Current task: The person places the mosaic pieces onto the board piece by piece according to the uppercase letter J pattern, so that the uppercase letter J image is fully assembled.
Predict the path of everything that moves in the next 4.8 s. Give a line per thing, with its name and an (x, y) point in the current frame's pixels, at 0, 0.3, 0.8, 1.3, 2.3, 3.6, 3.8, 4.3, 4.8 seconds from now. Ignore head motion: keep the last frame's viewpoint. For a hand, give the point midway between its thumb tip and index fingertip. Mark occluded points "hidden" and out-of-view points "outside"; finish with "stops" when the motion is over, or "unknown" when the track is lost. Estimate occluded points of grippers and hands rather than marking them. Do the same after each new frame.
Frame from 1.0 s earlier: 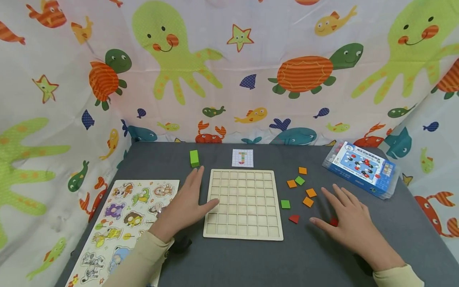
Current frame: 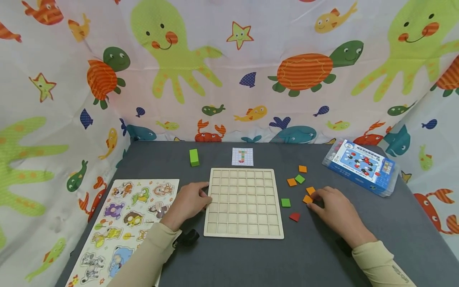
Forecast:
orange square tile: (308, 199) (302, 196) (259, 187) (236, 181) stops
orange square tile: (311, 191) (311, 191) (311, 191) (311, 191) (311, 191) (312, 190) (313, 189) (312, 189) (300, 184)
right hand: (311, 203) (304, 199) (263, 188) (239, 182) (235, 182) (313, 191) (314, 191) (314, 192) (303, 187)

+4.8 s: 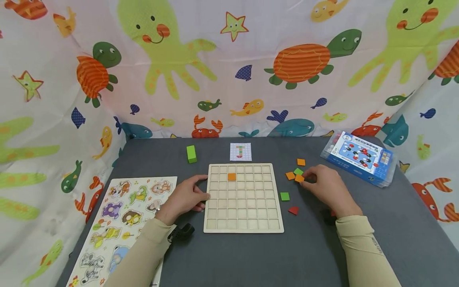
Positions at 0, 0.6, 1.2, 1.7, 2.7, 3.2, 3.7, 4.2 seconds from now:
orange square tile: (299, 179) (252, 172) (249, 176) stops
right hand: (301, 181) (256, 174) (252, 176) (253, 176) (285, 172) (298, 172) stops

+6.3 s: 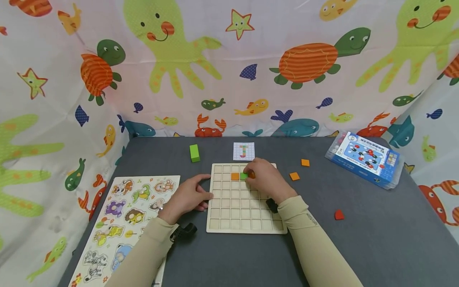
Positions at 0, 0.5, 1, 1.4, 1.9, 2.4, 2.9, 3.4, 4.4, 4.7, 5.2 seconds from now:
orange square tile: (294, 176) (294, 176) (295, 176) (294, 176) (295, 177) (290, 176) (259, 178) (245, 183) stops
right hand: (246, 177) (254, 172) (296, 173) (297, 175) (297, 177) (292, 176) (263, 179) (249, 183) (248, 184) (248, 184) (253, 182)

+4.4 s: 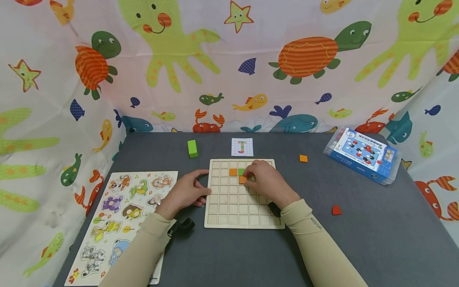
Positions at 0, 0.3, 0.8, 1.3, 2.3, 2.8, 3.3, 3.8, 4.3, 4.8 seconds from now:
green square tile: (286, 193) (286, 193) (286, 193) (286, 193) (287, 191) (288, 190) (262, 186) (243, 189) stops
right hand: (246, 180) (246, 180) (251, 179) (285, 186) (291, 192) (291, 191) (266, 187) (249, 190) stops

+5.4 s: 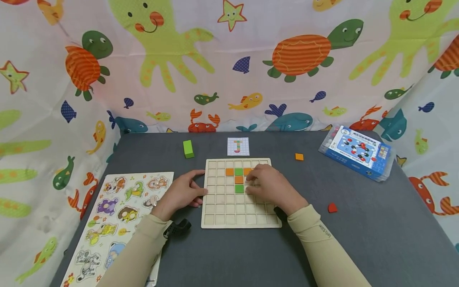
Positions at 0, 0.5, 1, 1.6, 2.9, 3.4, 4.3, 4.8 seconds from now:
orange square tile: (299, 157) (299, 157) (300, 157) (299, 159) (241, 197) stops
right hand: (249, 184) (286, 165) (302, 158) (301, 160) (247, 198) stops

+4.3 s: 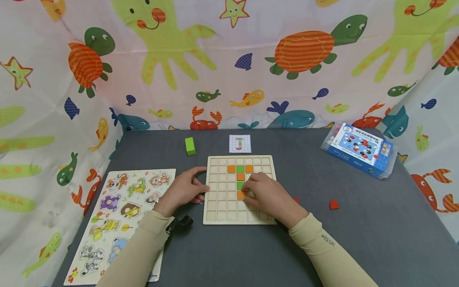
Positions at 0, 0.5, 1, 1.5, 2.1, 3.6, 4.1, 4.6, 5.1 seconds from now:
red quarter-circle tile: (334, 205) (334, 205) (334, 205) (334, 205) (334, 205) (330, 199) (330, 200) (296, 191) (246, 198)
right hand: (246, 196) (246, 195) (258, 186) (293, 188) (338, 198) (324, 199) (329, 201) (296, 191) (248, 199)

